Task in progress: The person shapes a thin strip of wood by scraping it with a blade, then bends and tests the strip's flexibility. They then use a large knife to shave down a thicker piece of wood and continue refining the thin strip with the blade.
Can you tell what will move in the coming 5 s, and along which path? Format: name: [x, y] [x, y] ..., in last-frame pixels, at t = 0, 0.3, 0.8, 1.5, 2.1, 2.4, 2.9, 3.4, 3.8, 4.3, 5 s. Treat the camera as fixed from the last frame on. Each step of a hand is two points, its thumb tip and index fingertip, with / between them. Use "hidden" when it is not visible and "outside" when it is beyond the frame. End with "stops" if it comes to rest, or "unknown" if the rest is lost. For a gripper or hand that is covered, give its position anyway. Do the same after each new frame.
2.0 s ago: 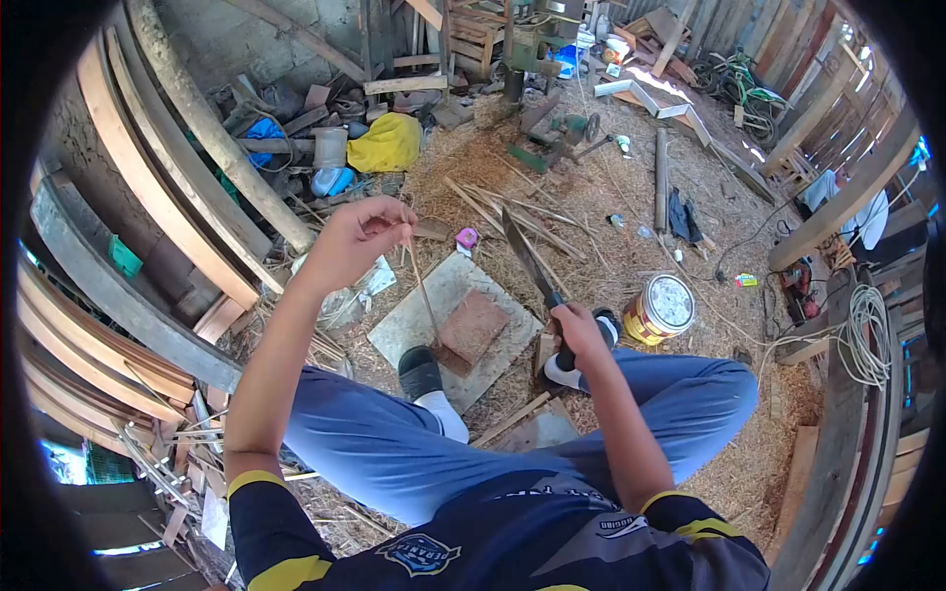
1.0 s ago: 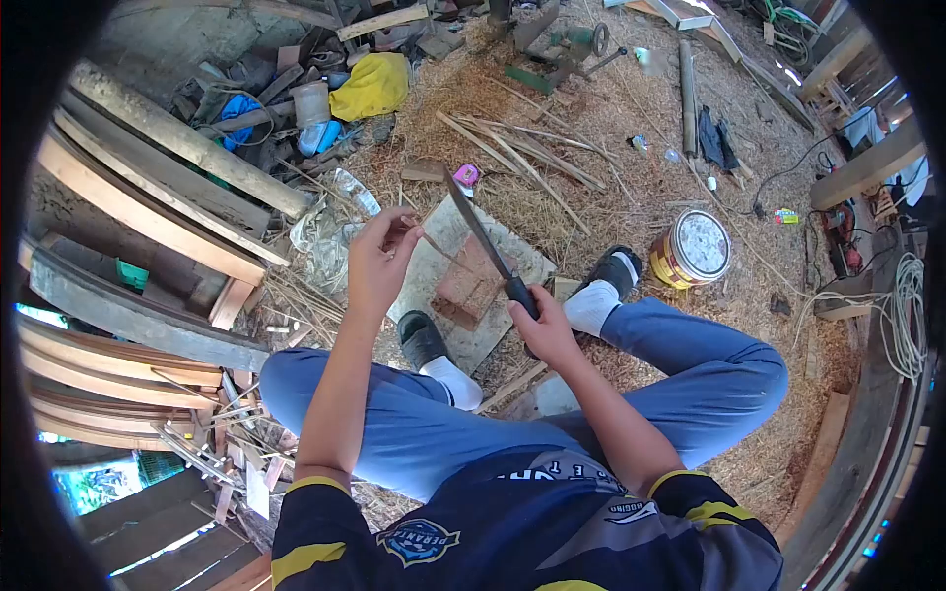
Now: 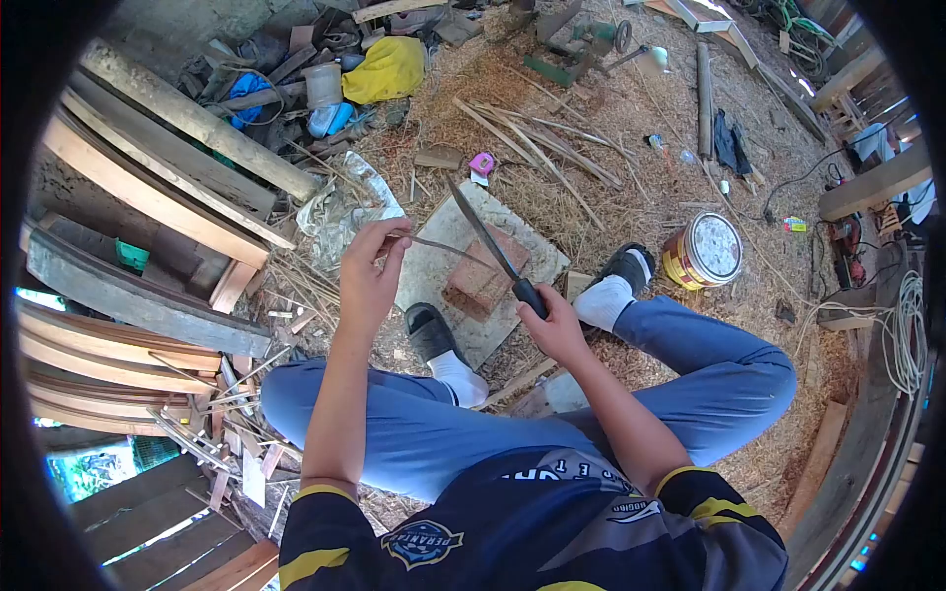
large knife with black handle: [500, 257] [501, 258] [493, 259] [586, 147] [634, 99] [635, 117] [471, 222] [430, 245] [482, 228] [483, 239] [426, 269]
thin wood strip: [448, 248] [443, 257] [437, 264] [439, 215] [545, 188] [568, 184] [471, 297] [423, 310] [396, 320] [423, 288] [429, 267]
left hand: [404, 241]/[406, 224] [407, 251]/[403, 236] [404, 250]/[398, 240] [395, 340]/[382, 350] [465, 361]/[476, 353] [431, 342]/[439, 330] [370, 308]/[366, 287] [385, 307]/[380, 285] [374, 299]/[367, 288] [404, 277]/[401, 269] [398, 278]/[394, 275]
right hand: [519, 307]/[526, 302] [518, 305]/[525, 300] [511, 311]/[520, 307] [554, 184]/[553, 190] [574, 133]/[569, 131] [561, 192]/[592, 186] [475, 316]/[485, 285] [461, 335]/[467, 301] [493, 306]/[498, 280] [494, 307]/[506, 300] [465, 330]/[483, 321]

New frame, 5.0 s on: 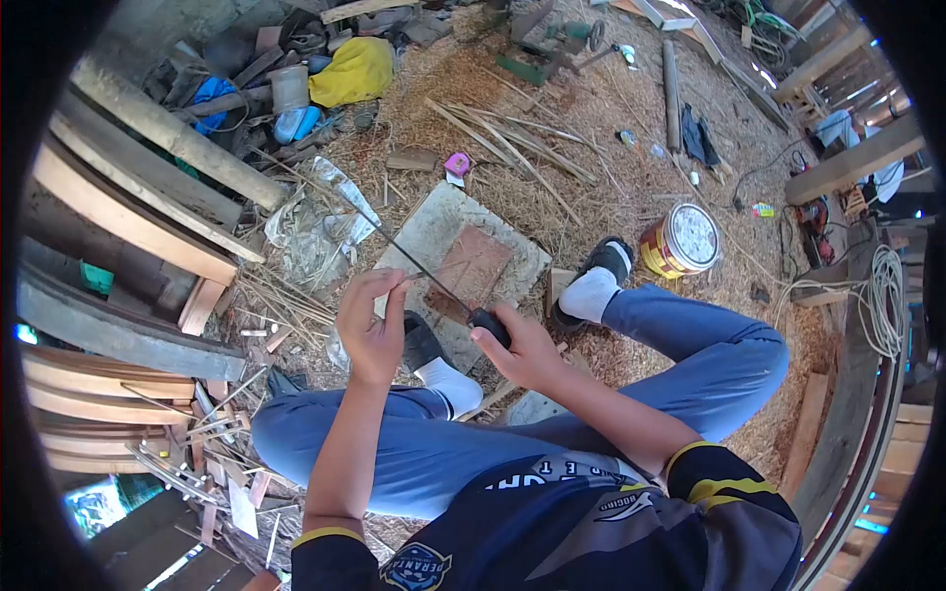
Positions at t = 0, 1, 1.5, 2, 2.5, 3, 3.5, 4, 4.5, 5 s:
large knife with black handle: [426, 272] [435, 269] [467, 272] stops
left hand: [402, 283]/[399, 279] [398, 273]/[395, 271] [390, 271]/[388, 266] [384, 267]/[380, 262] stops
right hand: [473, 334]/[488, 323] [487, 318]/[497, 317] [498, 312]/[516, 316] stops

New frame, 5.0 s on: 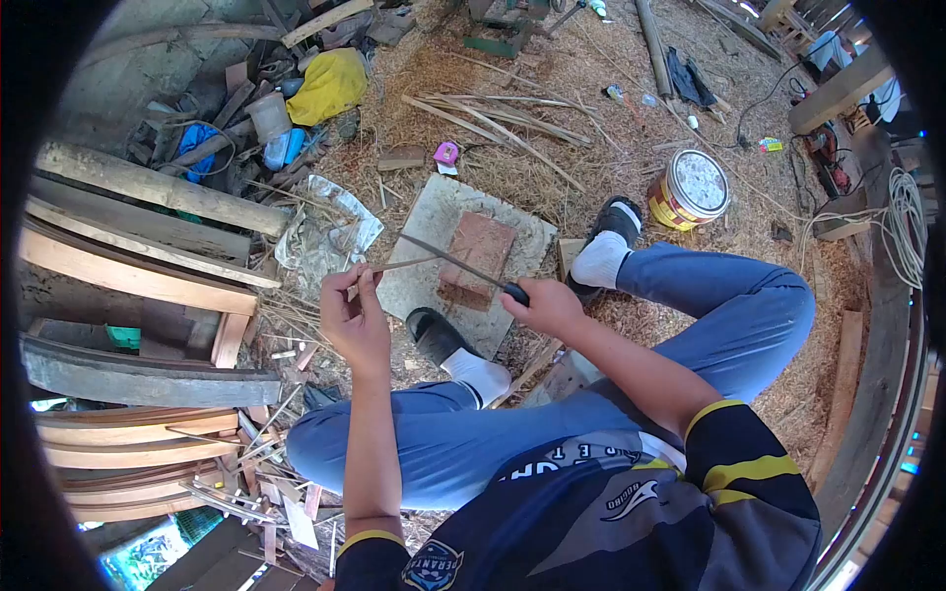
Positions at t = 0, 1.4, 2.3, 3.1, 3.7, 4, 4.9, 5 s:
large knife with black handle: [464, 266] [473, 268] [483, 268] [479, 268] [493, 270] [475, 273] [499, 269] [489, 267]
right hand: [504, 298]/[524, 301] [516, 301]/[537, 303] [518, 301]/[541, 306] [520, 299]/[543, 305] [521, 298]/[542, 304] [516, 305]/[536, 307] [520, 294]/[543, 302] [518, 293]/[539, 300]

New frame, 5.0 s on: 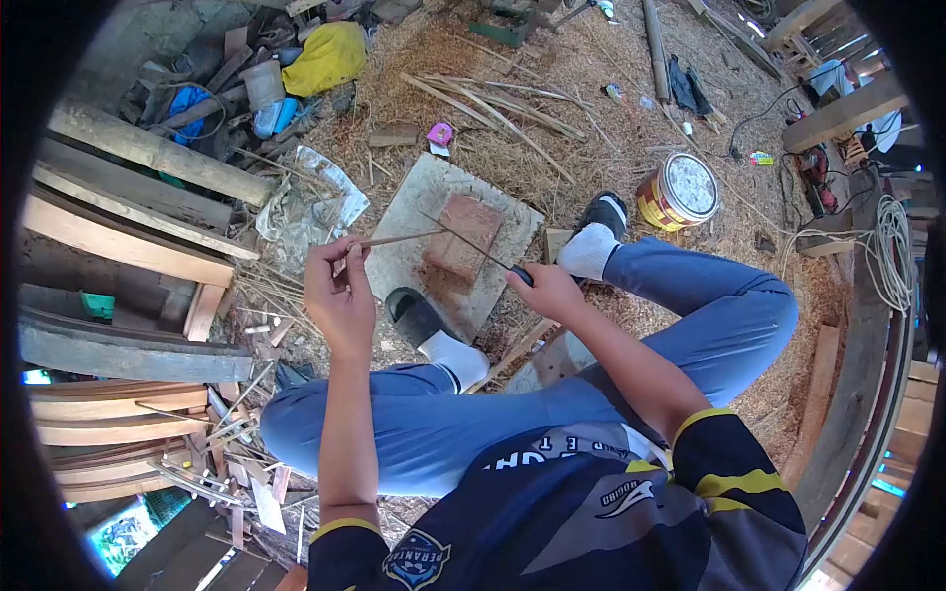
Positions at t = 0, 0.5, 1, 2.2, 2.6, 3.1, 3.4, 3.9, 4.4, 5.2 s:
left hand: [354, 248]/[352, 245] [355, 249]/[352, 245] [357, 247]/[355, 246] [360, 251]/[357, 249] [358, 248]/[356, 250] [359, 255]/[356, 255] [354, 254]/[350, 256] [350, 254]/[343, 256] [340, 254]/[334, 257] [318, 247]/[311, 256]

